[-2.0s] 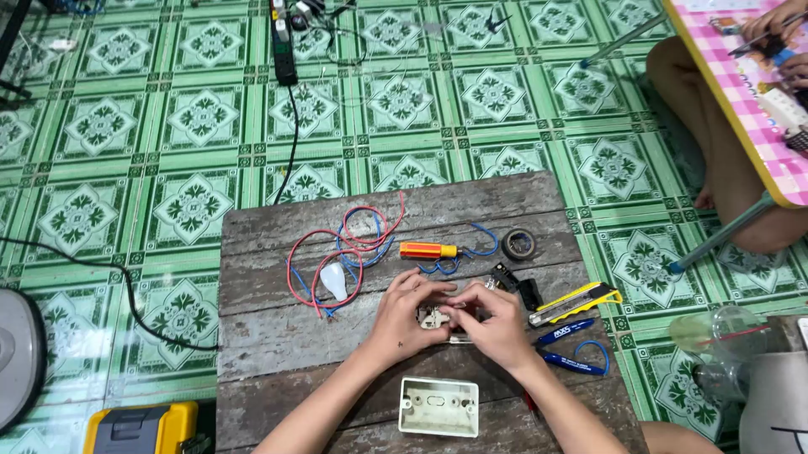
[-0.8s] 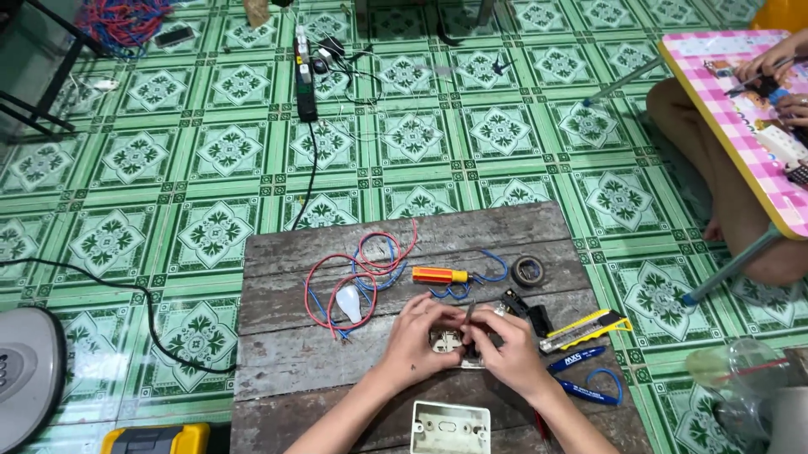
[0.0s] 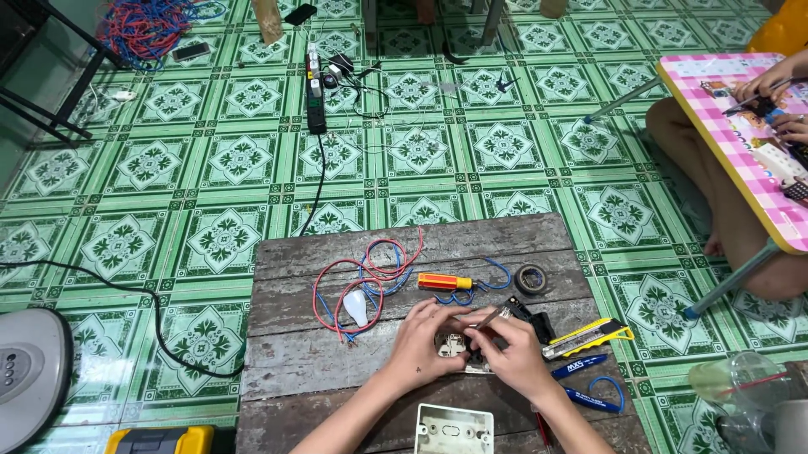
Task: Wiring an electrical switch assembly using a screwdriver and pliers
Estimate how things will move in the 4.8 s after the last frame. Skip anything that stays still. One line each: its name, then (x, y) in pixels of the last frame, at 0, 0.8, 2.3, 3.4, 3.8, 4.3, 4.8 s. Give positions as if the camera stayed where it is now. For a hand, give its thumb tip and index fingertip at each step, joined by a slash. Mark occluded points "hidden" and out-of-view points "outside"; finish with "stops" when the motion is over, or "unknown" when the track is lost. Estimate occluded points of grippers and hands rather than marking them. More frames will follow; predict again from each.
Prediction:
metal screwdriver shaft: (487, 319) (472, 325) (470, 326) (485, 321) stops
right hand: (471, 330)/(463, 322) (461, 333)/(469, 331) (461, 336)/(478, 332) (471, 333)/(465, 319) (472, 333)/(469, 325) stops

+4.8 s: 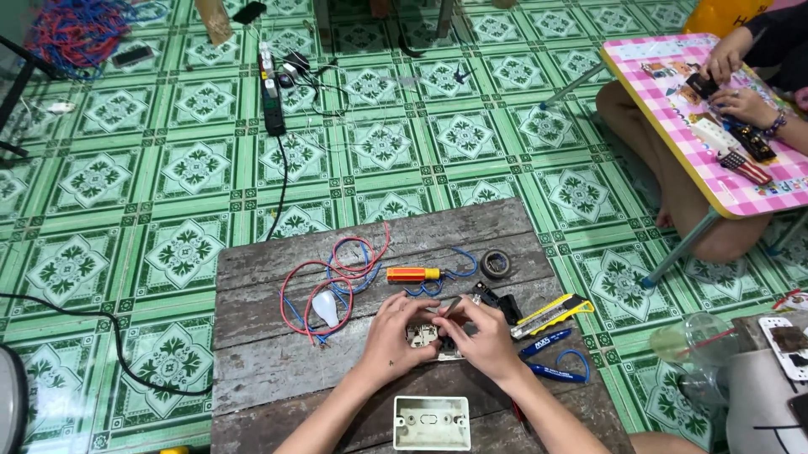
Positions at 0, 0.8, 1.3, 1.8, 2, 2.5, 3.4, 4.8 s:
metal screwdriver shaft: (451, 308) (450, 310) (448, 313) (449, 307) (441, 300) (537, 315) outside (806, 396)
left hand: (433, 345)/(438, 304) (434, 349)/(435, 307) (435, 349)/(436, 305) (434, 346)/(437, 306) (432, 347)/(437, 303) (433, 345)/(436, 303) outside outside
right hand: (437, 321)/(441, 316) (436, 317)/(438, 317) (438, 318)/(440, 324) (431, 323)/(442, 321) (439, 319)/(434, 312) (435, 315)/(440, 314) outside (801, 380)/outside

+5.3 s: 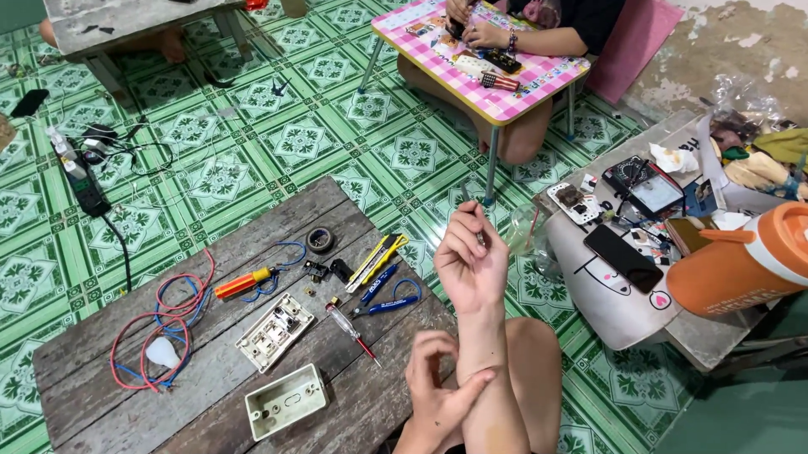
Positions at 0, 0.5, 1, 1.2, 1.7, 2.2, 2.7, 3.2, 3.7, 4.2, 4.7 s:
white switch plate with black module: (275, 332) (275, 332) (275, 332) (274, 325) (285, 320) (283, 322) (292, 319) (281, 318) (289, 321) (287, 317) (269, 319)
metal screwdriver shaft: (481, 231) (457, 232) (376, 244) (318, 248) (321, 246) (331, 259) (306, 270) (287, 307) (289, 297) (298, 304) (302, 327)
short blue wire: (250, 298) (250, 298) (250, 298) (250, 298) (250, 298) (250, 298) (245, 298) (239, 299) (234, 300) (253, 303) (261, 306)
left hand: (490, 370)/(455, 352) (473, 377)/(449, 365) (259, 343)/(259, 337) (269, 331)/(278, 307) (273, 321)/(266, 306) (246, 304)/(250, 300) (238, 310)/(249, 295) (240, 321)/(257, 288) (235, 307)/(227, 300) (246, 313)/(242, 309) (245, 308)/(242, 308)
right hand: (475, 211)/(475, 207) (459, 214)/(454, 214) (374, 249)/(364, 246) (312, 266)/(303, 250) (317, 258)/(310, 255) (325, 266)/(321, 261) (313, 281)/(316, 277) (291, 313)/(286, 302) (305, 298)/(300, 289) (295, 308)/(284, 289) (288, 310)/(282, 304)

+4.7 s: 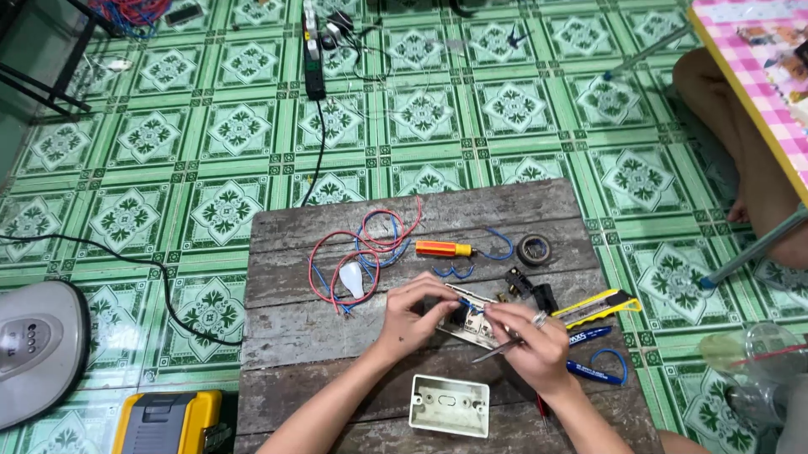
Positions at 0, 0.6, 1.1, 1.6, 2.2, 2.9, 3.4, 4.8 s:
white switch plate with black module: (470, 320) (473, 318) (472, 321) (467, 321) (467, 327) (462, 315) (476, 303) (464, 296)
metal screwdriver shaft: (499, 349) (492, 332) (490, 347) (487, 340) (470, 338) (468, 338) (467, 359) (507, 286)
short blue wire: (470, 304) (474, 299) (474, 297) (466, 299) (463, 301) (462, 303) (458, 310) (441, 287)
left hand: (460, 302)/(458, 300) (463, 298)/(461, 298) (466, 297)/(467, 295) (461, 298)/(465, 294) (461, 301)/(461, 301) (465, 318)/(458, 294) (464, 312)/(460, 295) (435, 282)/(436, 279)
right hand: (489, 320)/(488, 313) (498, 300)/(495, 304) (489, 303)/(480, 306) (482, 306)/(471, 301) (496, 311)/(468, 295) (478, 309)/(471, 310) (470, 318)/(465, 321) (510, 298)/(512, 283)

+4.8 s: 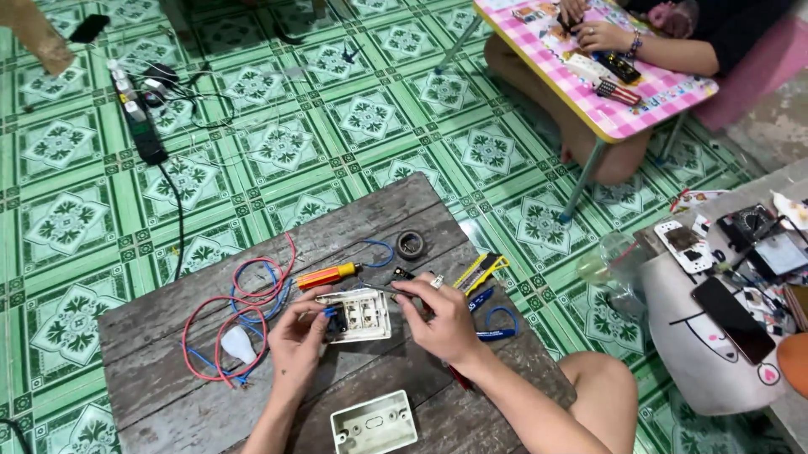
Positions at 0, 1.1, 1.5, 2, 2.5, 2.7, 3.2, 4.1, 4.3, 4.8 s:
white switch plate with black module: (356, 315) (358, 314) (358, 316) (365, 316) (366, 317) (367, 319) (369, 325) stops
metal screwdriver shaft: (390, 290) (367, 305) (365, 308) (369, 301) (370, 303) stops
short blue wire: (332, 315) (346, 330) (346, 333) (351, 332) (356, 329) (357, 330) (359, 319) stops
left hand: (324, 313)/(324, 310) (334, 317)/(333, 319) (335, 320)/(335, 321) (336, 319)/(339, 320) (342, 322)/(345, 318) (343, 320)/(347, 319) (348, 320)/(350, 318) stops
right hand: (397, 300)/(393, 286) (394, 305)/(391, 305) (389, 306)/(387, 310) (396, 308)/(385, 306) (398, 306)/(388, 302) (391, 314)/(388, 302) (389, 311)/(386, 305) stops

